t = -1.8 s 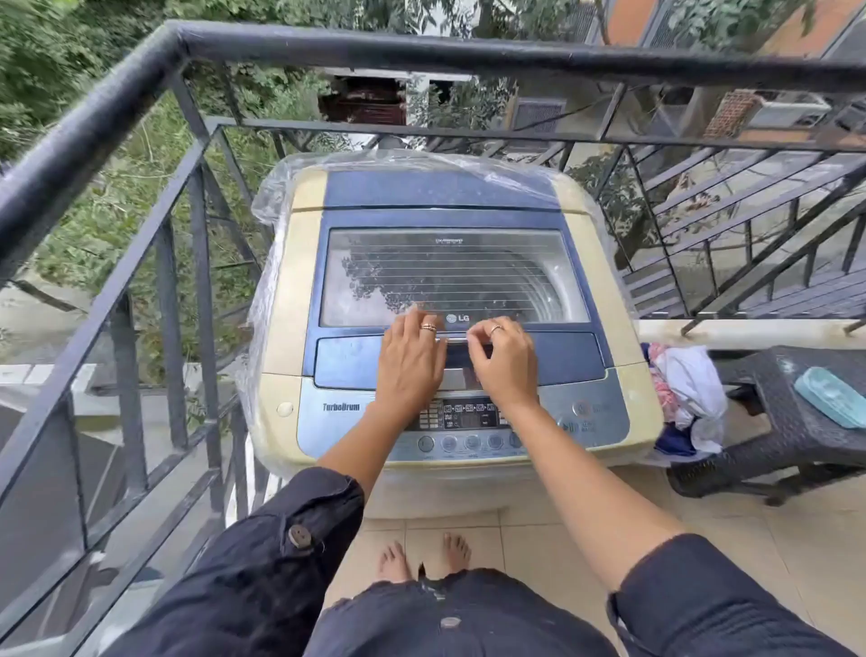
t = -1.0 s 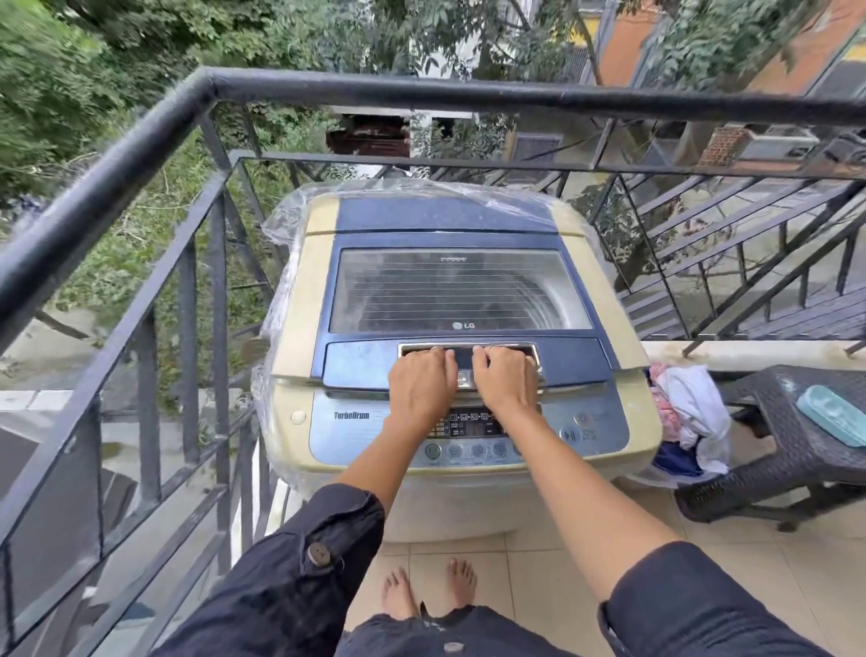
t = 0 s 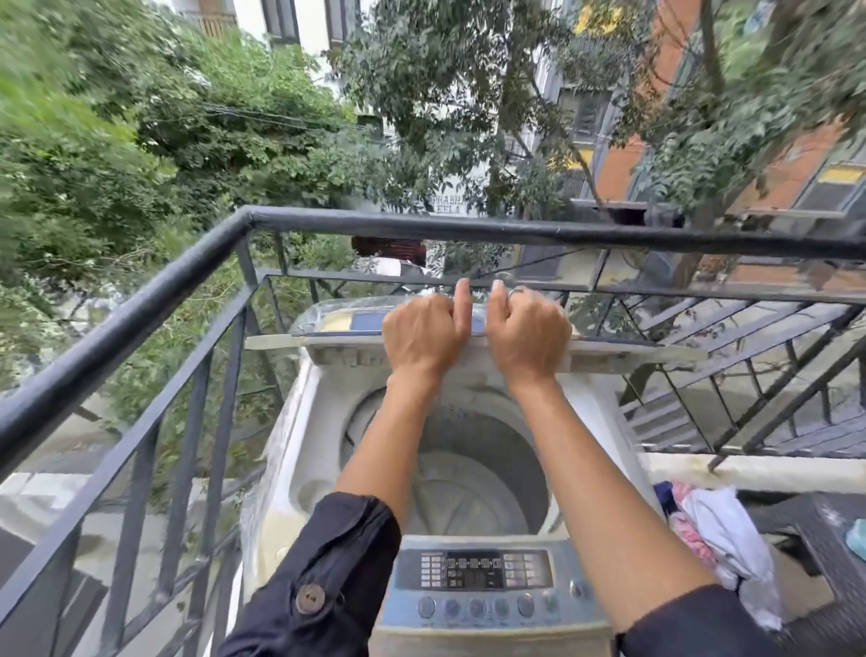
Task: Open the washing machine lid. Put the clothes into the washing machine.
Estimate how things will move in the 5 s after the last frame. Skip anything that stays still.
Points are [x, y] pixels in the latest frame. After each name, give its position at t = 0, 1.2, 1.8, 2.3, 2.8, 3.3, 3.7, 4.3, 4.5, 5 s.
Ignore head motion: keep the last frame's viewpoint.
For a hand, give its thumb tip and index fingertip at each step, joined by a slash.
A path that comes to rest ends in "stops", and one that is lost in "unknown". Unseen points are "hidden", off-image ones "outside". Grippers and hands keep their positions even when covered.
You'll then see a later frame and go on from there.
washing machine lid: [471, 348] [460, 282] stops
left hand: [462, 278]/[442, 322] [430, 208]/[429, 197] [428, 213]/[425, 214] [434, 258]/[425, 221] [448, 270]/[439, 225] [520, 299]/[518, 272] [636, 344]/[634, 346] [763, 429]/[751, 432] [753, 449]/[733, 447] [717, 503]/[678, 496]
right hand: [502, 283]/[504, 315] [502, 233]/[509, 197] [504, 259]/[506, 215] [504, 267]/[508, 221] [511, 267]/[505, 234] [580, 312]/[569, 295] [696, 370]/[684, 357] [827, 461]/[821, 449] [825, 490]/[820, 487] [734, 520]/[746, 537]

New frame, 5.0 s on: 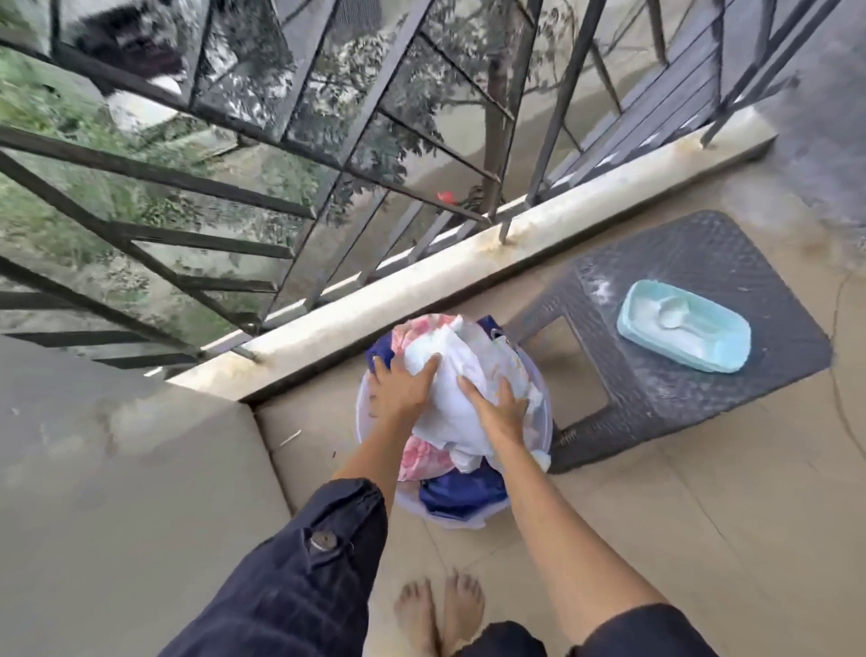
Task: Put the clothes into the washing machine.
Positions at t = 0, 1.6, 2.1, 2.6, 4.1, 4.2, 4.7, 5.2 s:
pink patterned cloth: [422, 454] [422, 454] [422, 454] [422, 454] [422, 454] [422, 454] [431, 400] [436, 401]

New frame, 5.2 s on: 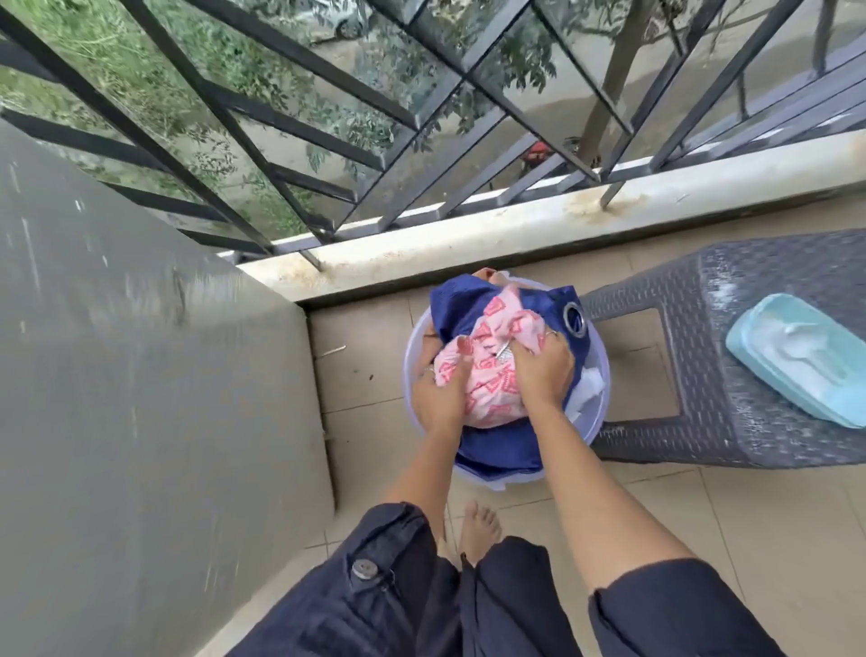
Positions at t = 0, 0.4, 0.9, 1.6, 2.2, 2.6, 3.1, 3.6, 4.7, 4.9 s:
pink patterned cloth: [492, 359] [533, 320] [451, 203] hidden outside outside stops
blue curtain with metal eyelets: [498, 444] [498, 444] [498, 444] [498, 444] [498, 444] [498, 444] [498, 444] [498, 444] [496, 373] [497, 375]
left hand: [468, 351]/[453, 365] [501, 285]/[491, 313] outside/[291, 175] unknown
right hand: [515, 338]/[528, 337] [587, 260]/[594, 282] outside/[631, 39] unknown

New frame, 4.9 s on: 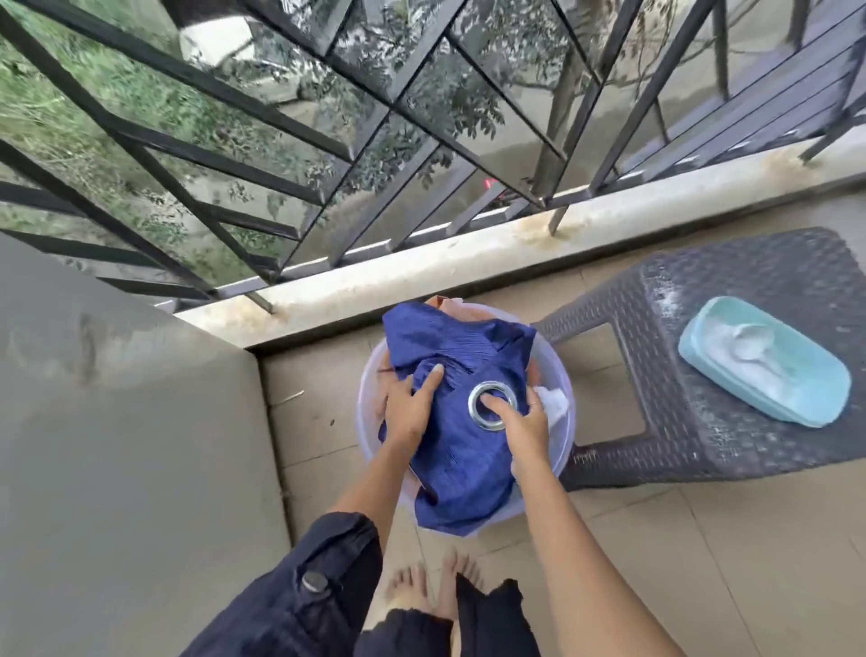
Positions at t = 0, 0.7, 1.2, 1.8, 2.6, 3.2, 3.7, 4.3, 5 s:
blue curtain with metal eyelets: [460, 406] [486, 357] hidden hidden outside outside stops
white towel: [552, 404] [552, 404] [552, 404] [552, 404] [552, 404] [552, 404] [552, 404] [552, 404] [486, 417]
left hand: [442, 365]/[441, 370] [377, 159]/[407, 240] unknown
right hand: [480, 396]/[498, 383] [547, 243]/[566, 225] unknown

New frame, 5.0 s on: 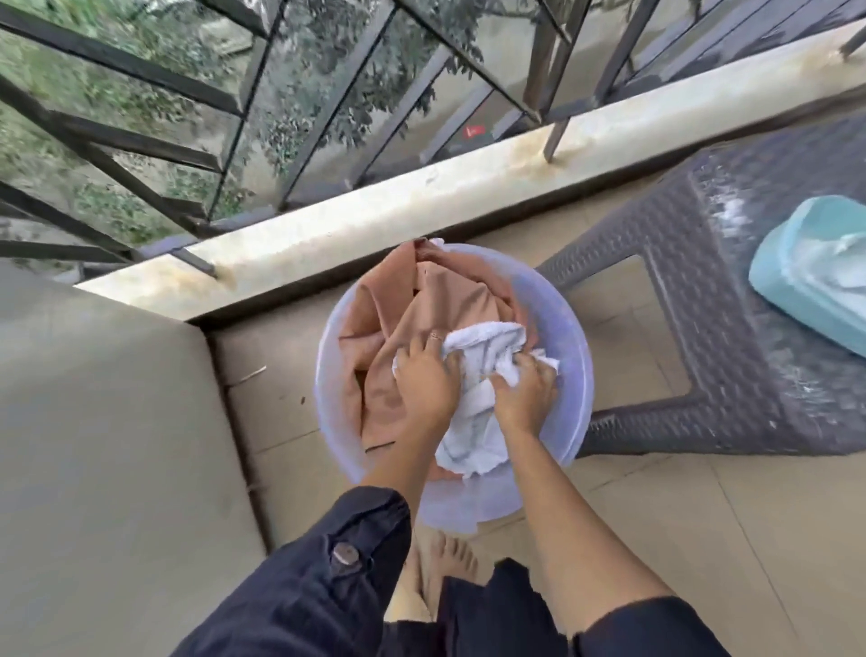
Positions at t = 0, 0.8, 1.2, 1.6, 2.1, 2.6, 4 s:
white towel: [480, 386] [510, 359] hidden hidden hidden hidden hidden
left hand: [448, 353]/[438, 338] [383, 246]/[416, 261] unknown
right hand: [492, 373]/[509, 356] [644, 242]/[592, 265] unknown

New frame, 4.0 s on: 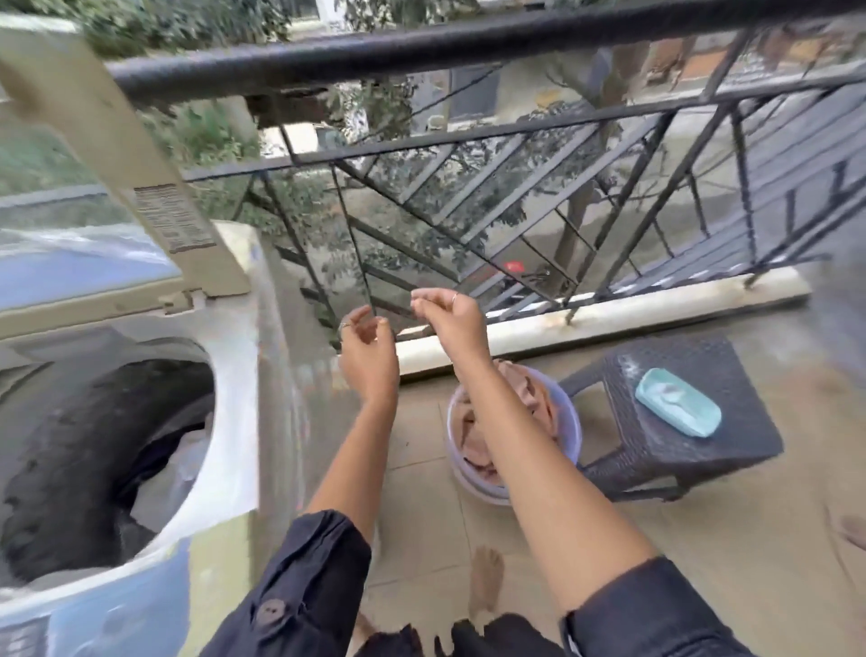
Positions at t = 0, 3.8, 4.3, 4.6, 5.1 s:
large peach cloth: [494, 427] hidden hidden hidden [147, 471]

